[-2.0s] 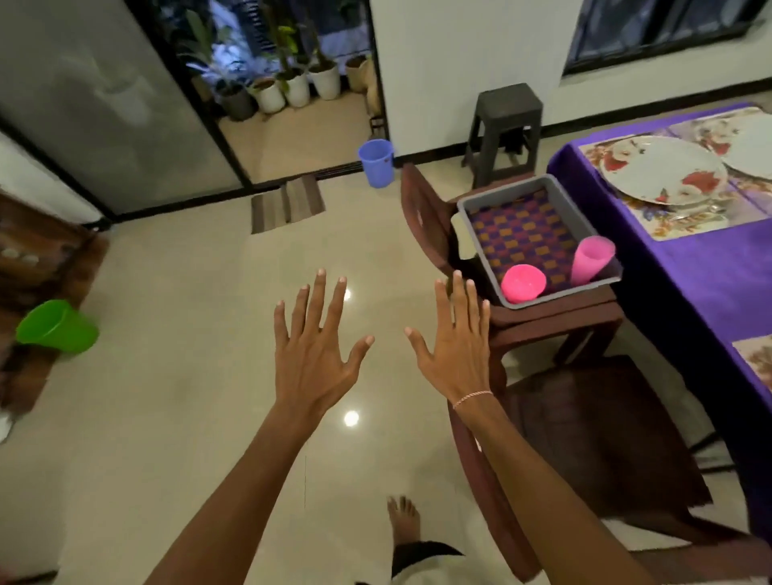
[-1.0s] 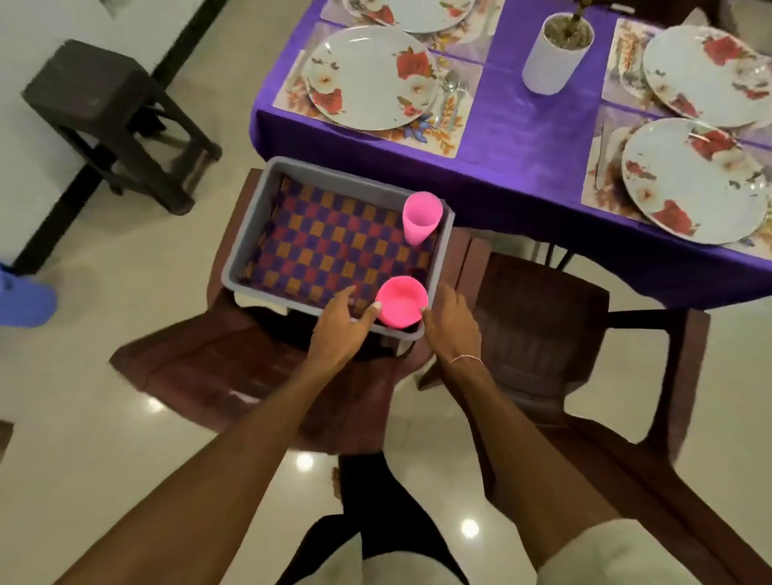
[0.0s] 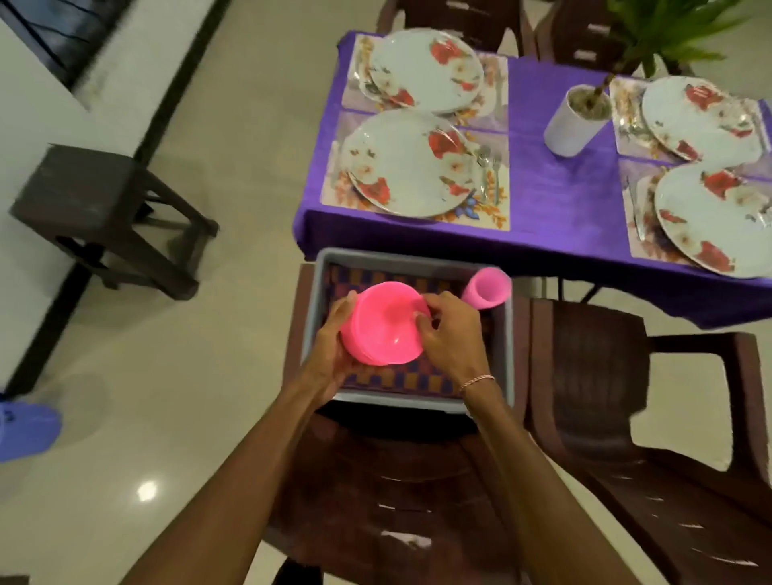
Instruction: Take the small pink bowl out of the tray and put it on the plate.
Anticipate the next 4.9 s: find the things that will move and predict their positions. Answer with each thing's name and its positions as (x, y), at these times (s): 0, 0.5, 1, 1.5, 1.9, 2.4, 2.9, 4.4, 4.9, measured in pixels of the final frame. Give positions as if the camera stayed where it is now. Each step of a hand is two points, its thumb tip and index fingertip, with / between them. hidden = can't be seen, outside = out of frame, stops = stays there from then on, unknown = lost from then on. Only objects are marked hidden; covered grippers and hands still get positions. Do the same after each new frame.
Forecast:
small pink bowl: (390, 321) (132, 295) (186, 167) (329, 125) (408, 94) (444, 150) (450, 163) (454, 174) (454, 174)
small pink bowl: hidden hidden (169, 198) (292, 131) (375, 90) (393, 103) (390, 107) (410, 109) (408, 105)
left hand: (354, 296)/(371, 304) (23, 285)/(99, 277) (99, 141)/(145, 156) (277, 62)/(299, 105) (378, 11)/(387, 72) (401, 36)/(405, 77) (398, 43)/(402, 81) outside/(377, 29) outside/(377, 37)
right hand: (421, 315)/(418, 302) (165, 279)/(163, 254) (205, 166)/(206, 150) (336, 130)/(343, 120) (405, 88)/(419, 86) (441, 137)/(452, 141) (446, 142)/(453, 156) (421, 83)/(431, 87) (423, 68)/(435, 85)

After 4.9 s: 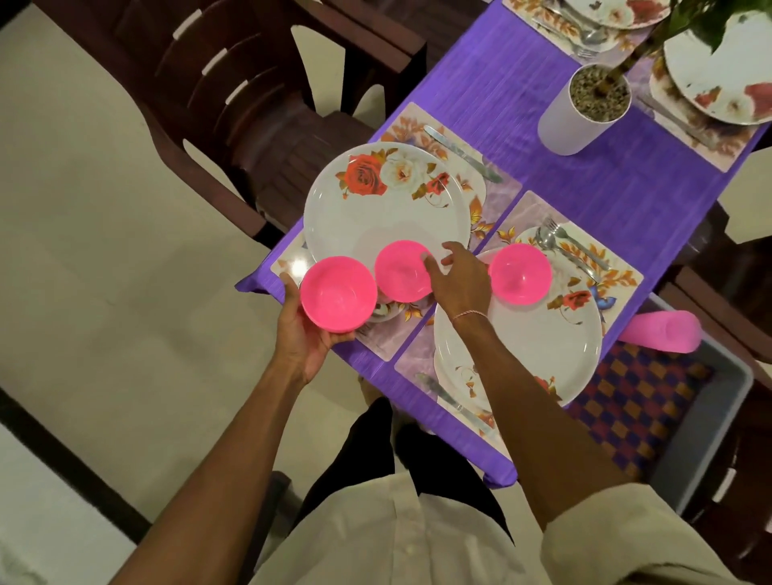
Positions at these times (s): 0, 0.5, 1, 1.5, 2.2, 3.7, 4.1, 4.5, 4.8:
small pink bowl: (338, 293) (316, 274) (44, 182) outside outside outside outside outside outside
left hand: (290, 277)/(331, 277) (268, 263)/(306, 259) outside outside outside outside outside outside outside
right hand: (427, 251)/(443, 245) (346, 258)/(351, 247) (47, 155)/(42, 137) outside outside outside outside outside outside

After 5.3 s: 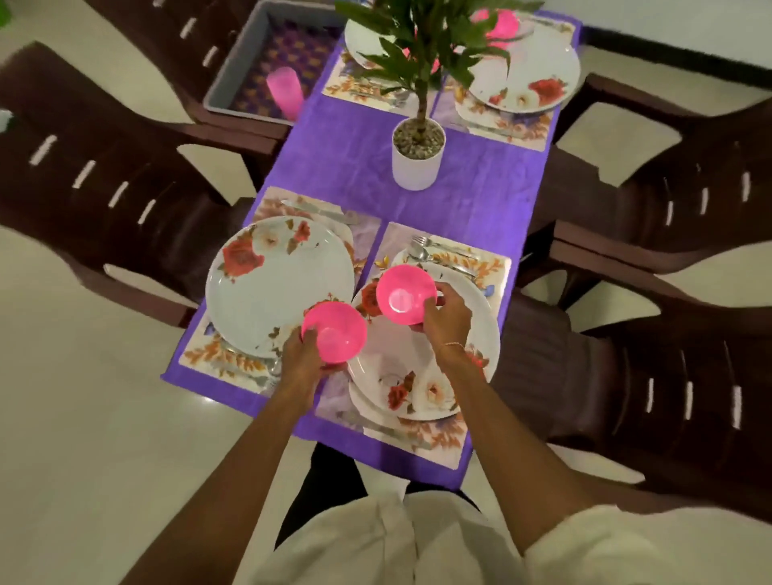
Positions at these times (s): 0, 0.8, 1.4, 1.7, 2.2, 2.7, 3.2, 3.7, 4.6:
small pink bowl: (334, 332) (305, 307) (296, 309) (299, 315) stops
left hand: (318, 328)/(312, 323) (289, 297)/(293, 291) (272, 300)/(276, 297) (272, 312)/(280, 306) (264, 313)/(265, 306) (148, 254)/(125, 216) outside outside outside
right hand: (430, 295)/(435, 282) (411, 294)/(440, 294) (314, 317)/(320, 299) (319, 318)/(322, 299) (317, 303)/(335, 293) (208, 237)/(240, 210) outside/(32, 148) outside outside

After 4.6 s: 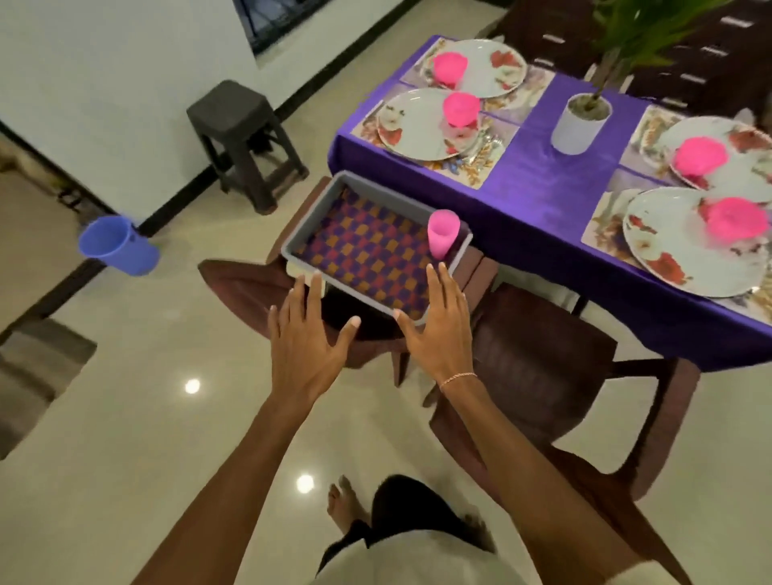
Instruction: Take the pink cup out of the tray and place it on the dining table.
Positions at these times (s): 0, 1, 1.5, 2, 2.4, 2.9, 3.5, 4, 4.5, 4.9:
translucent pink cup: (443, 233) (443, 233) (425, 204) (259, 78) (201, 45) (288, 9) (417, 14) (529, 45) (548, 122) (549, 128)
left hand: (355, 316)/(315, 274) (428, 204)/(429, 214) (408, 171)/(419, 196) (248, 64)/(274, 58) (191, 46)/(218, 37) (274, 5)/outside outside/(431, 12) (479, 27)/(504, 38) (482, 37)/(501, 55) (482, 37)/(503, 54)
right hand: (397, 309)/(433, 268) (422, 240)/(462, 229) (405, 207)/(441, 199) (238, 82)/(276, 75) (184, 18)/(221, 26) outside/(302, 1) outside/(433, 8) (526, 24)/(544, 45) (544, 103)/(563, 124) (545, 111)/(564, 129)

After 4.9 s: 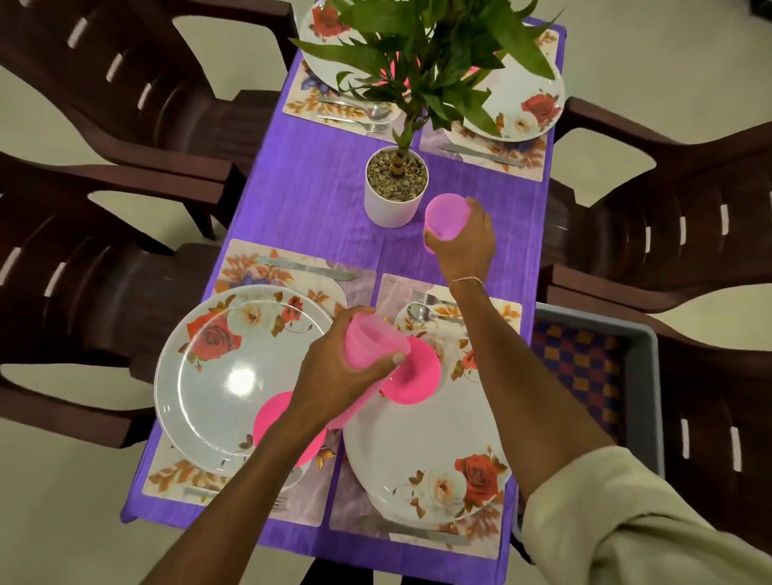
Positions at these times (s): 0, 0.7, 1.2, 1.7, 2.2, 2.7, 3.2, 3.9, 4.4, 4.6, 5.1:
translucent pink cup: (370, 353) (375, 346) (327, 372) (233, 326) (293, 254) (346, 201) (338, 203) stops
translucent pink cup: hidden hidden hidden hidden (220, 276) (267, 267) (254, 269) outside outside outside outside
left hand: (403, 355)/(374, 311) (424, 384)/(374, 329) (379, 467)/(319, 365) (210, 382)/(192, 294) (255, 301)/(241, 241) (290, 284)/(276, 239) (280, 285)/(264, 239) outside outside outside outside
right hand: (423, 230)/(470, 200) (386, 335)/(388, 320) (355, 454)/(334, 363) (177, 342)/(223, 282) (265, 239)/(304, 205) (314, 206)/(352, 170) (306, 181)/(340, 165) outside outside outside outside

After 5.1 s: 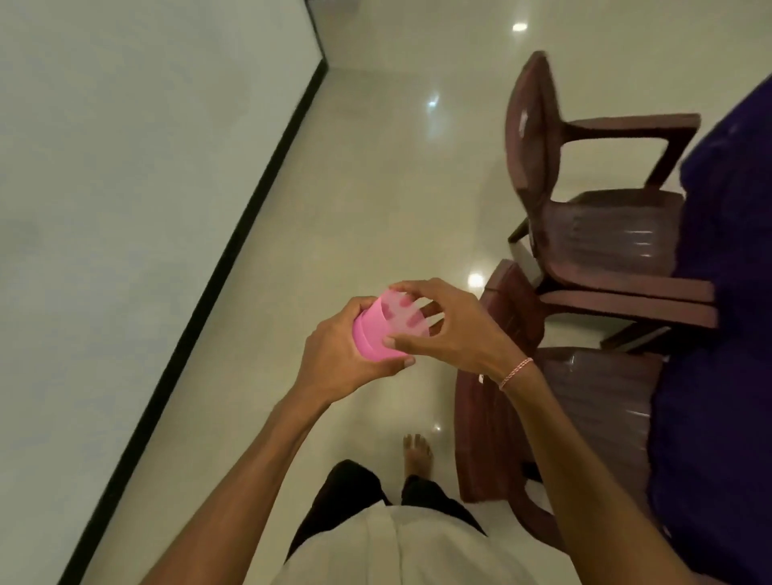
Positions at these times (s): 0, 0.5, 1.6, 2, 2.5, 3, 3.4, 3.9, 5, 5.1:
translucent pink cup: (393, 324) (425, 171) outside outside outside outside outside outside outside outside
translucent pink cup: (367, 335) (405, 163) outside outside outside outside outside outside outside outside
left hand: (415, 362)/(380, 301) (422, 187)/(427, 150) outside outside outside outside outside outside outside outside
right hand: (389, 339)/(395, 285) (413, 157)/(445, 136) outside outside outside outside outside outside outside outside

